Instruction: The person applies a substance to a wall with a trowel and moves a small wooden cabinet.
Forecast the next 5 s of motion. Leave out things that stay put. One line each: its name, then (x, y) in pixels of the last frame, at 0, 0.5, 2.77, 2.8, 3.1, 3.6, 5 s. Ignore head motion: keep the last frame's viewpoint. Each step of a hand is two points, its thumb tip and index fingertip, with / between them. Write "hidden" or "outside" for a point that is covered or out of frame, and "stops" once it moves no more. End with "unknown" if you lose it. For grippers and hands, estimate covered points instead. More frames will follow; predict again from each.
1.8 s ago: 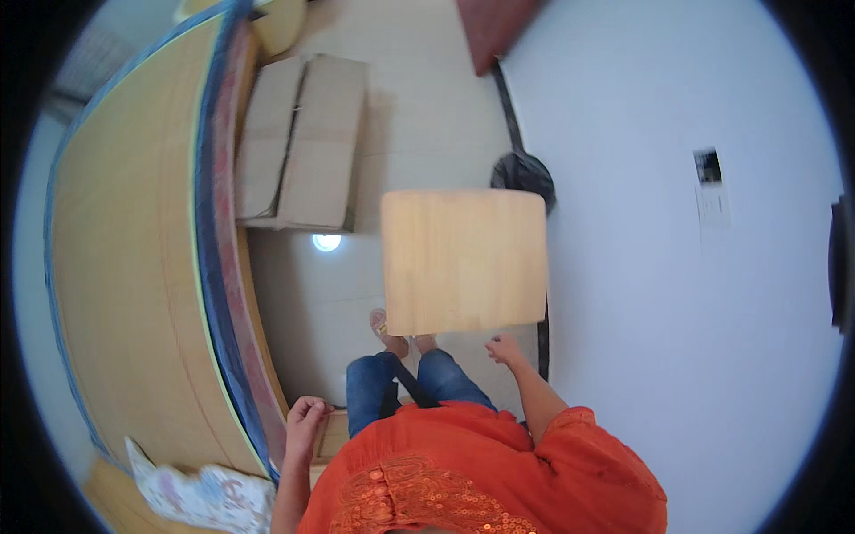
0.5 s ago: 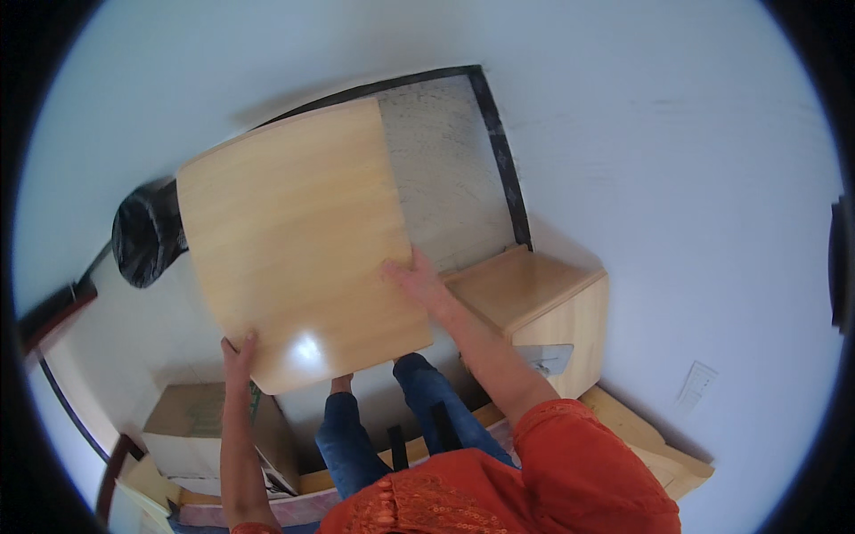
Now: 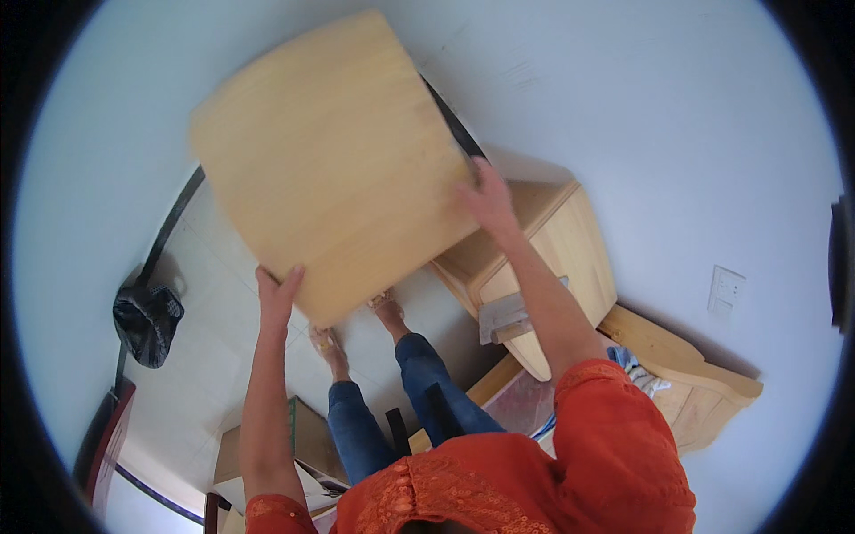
small light wooden cabinet: (334, 167) (352, 136) hidden hidden hidden hidden hidden
left hand: (299, 265)/(276, 258) (328, 227)/(302, 213) (499, 219)/(445, 183) (531, 211)/(462, 172) unknown
right hand: (459, 185)/(477, 160) (520, 314)/(515, 324) unknown

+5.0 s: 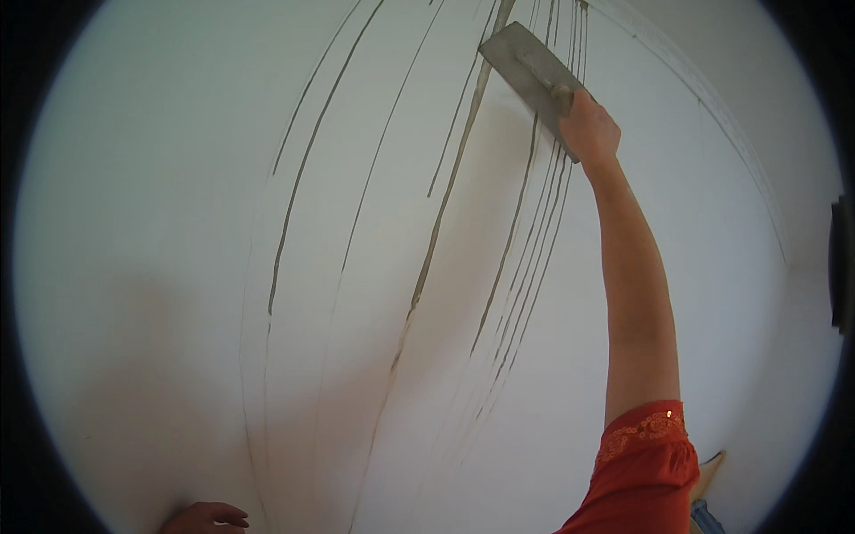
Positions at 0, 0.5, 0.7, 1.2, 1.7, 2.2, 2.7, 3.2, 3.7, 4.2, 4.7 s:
metal plastering trowel: (537, 80) (540, 98) (546, 97) (547, 102) (538, 113) (533, 130) (530, 136) (540, 118) (542, 124) (539, 134) (535, 152)
left hand: (240, 533)/(243, 515) outside/(245, 516) outside/(243, 519) outside/(249, 527) outside/(256, 528) outside/(261, 530) outside/(261, 533) outside outside/(274, 533) outside outside
right hand: (575, 115)/(578, 108) (588, 135)/(593, 125) (589, 137)/(594, 127) (595, 141)/(597, 133) (591, 152)/(591, 143) (590, 169)/(591, 159) (593, 169)/(595, 161) (594, 156)/(595, 147) (595, 162)/(594, 156) (583, 183)/(586, 172) (581, 208)/(583, 196)

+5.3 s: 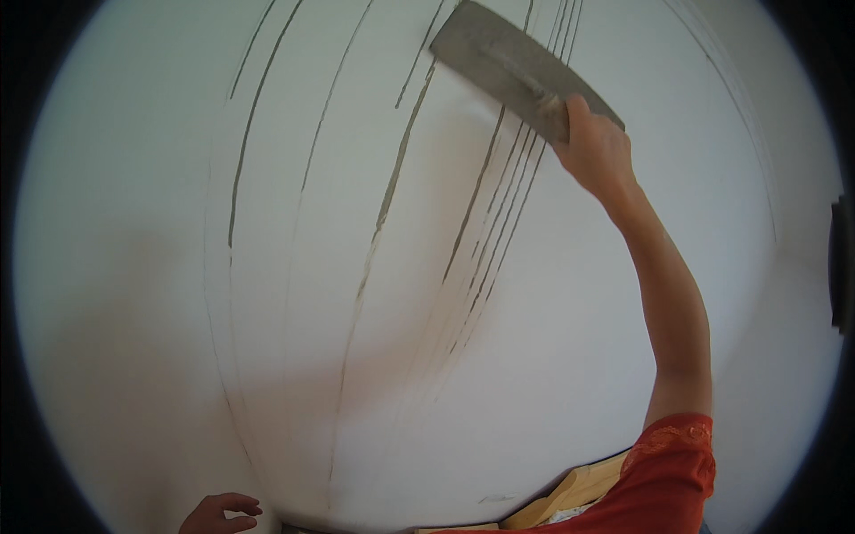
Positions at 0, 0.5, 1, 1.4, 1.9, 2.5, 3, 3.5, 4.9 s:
metal plastering trowel: (518, 72) (519, 79) (512, 102) (504, 113) (488, 149) (460, 222) (461, 208) (460, 216) (477, 209)
left hand: (253, 521)/(253, 501) (256, 527)/(255, 508) (255, 529)/(254, 510) (257, 532)/(256, 513) outside/(258, 519) outside/(280, 518) outside/(328, 529) outside/(318, 530) outside/(335, 530)
right hand: (572, 135)/(575, 123) (572, 137)/(576, 122) (563, 168)/(568, 153) (556, 179)/(562, 168) (543, 212)/(548, 202) (518, 276)/(523, 261) (505, 266)/(518, 261) (512, 278)/(520, 272) (504, 285)/(518, 268)

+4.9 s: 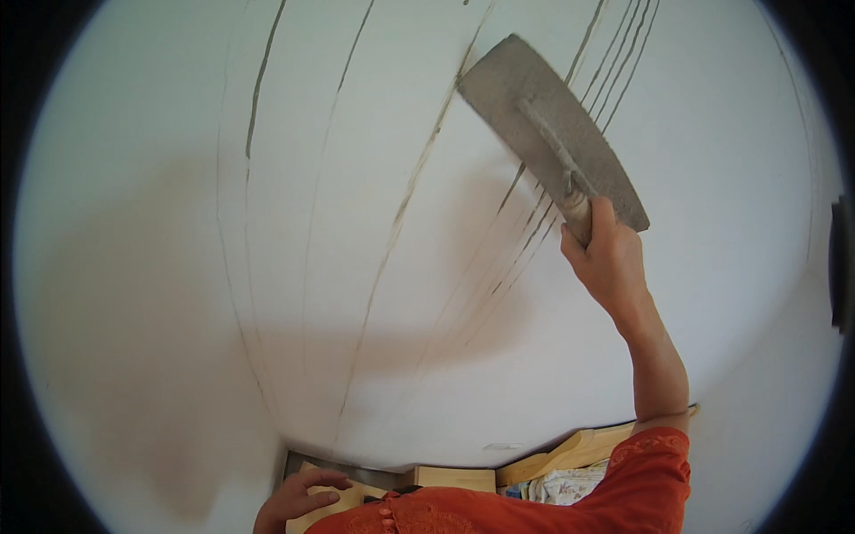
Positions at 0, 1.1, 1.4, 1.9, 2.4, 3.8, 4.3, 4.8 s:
metal plastering trowel: (552, 136) (552, 121) (535, 143) (540, 145) (523, 175) (476, 247) (475, 274) (431, 334)
right hand: (570, 228)/(590, 212) (571, 212)/(590, 195) (569, 230)/(584, 212) (568, 231)/(584, 222) (542, 262)/(558, 246) (508, 322)/(513, 310) (466, 362)/(481, 343) (448, 386)/(448, 372)

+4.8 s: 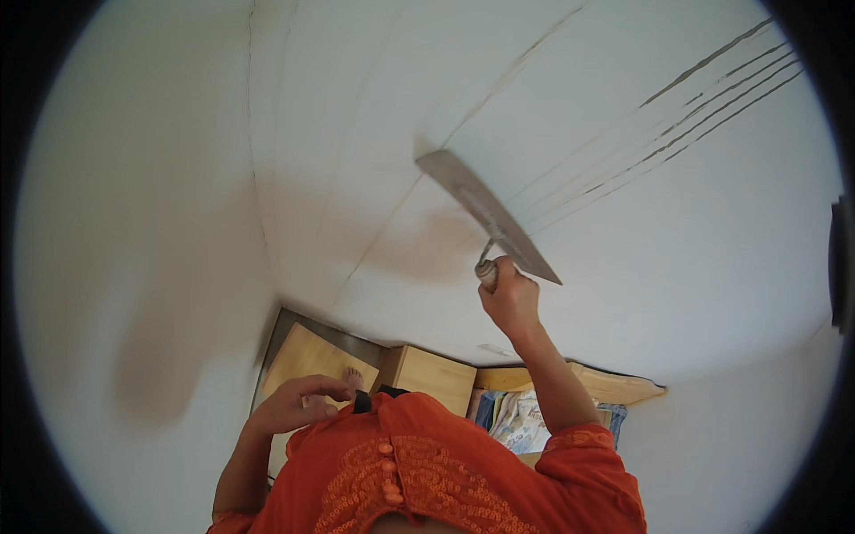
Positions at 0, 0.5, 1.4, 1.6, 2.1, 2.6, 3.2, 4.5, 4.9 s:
metal plastering trowel: (488, 214) (474, 226) (794, 152) (806, 152) (734, 148) (751, 140) (657, 176) (689, 167) (705, 171)
right hand: (488, 279)/(495, 264) (479, 291)/(485, 275) (759, 199)/(773, 206) (784, 200)/(794, 193) (714, 230)/(729, 219) (730, 221)/(746, 210) (665, 248)/(673, 244) (678, 250)/(693, 244) (688, 246)/(705, 238)

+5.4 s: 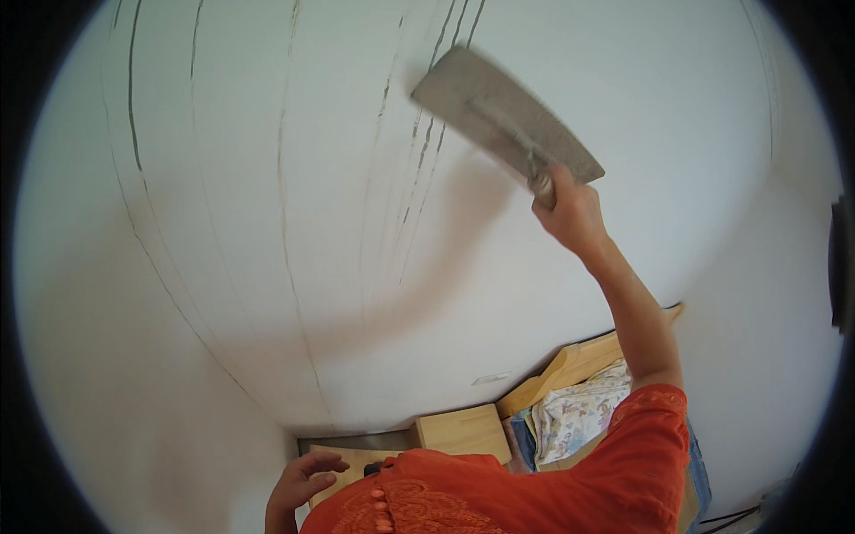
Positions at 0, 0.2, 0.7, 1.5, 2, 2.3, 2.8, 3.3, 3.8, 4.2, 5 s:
metal plastering trowel: (508, 120) (519, 108) (507, 145) (467, 255) (492, 165) (501, 147) (487, 152) (492, 124) (484, 132) (501, 123) (527, 74)
left hand: (334, 478)/(336, 458) (336, 481)/(338, 462) (336, 488)/(338, 471) (339, 480)/(341, 463) (339, 470)/(342, 453) (341, 468)/(343, 452) (340, 463)/(344, 444) (341, 462)/(345, 444) (341, 460)/(345, 443) stops
right hand: (542, 195)/(549, 174) (538, 191)/(549, 173) (522, 232)/(533, 217) (501, 291)/(507, 281) (522, 230)/(529, 214) (530, 223)/(539, 209) (524, 220)/(532, 206) (521, 211)/(530, 195) (513, 213)/(523, 200) (523, 206)/(533, 191) (547, 154)/(559, 140)

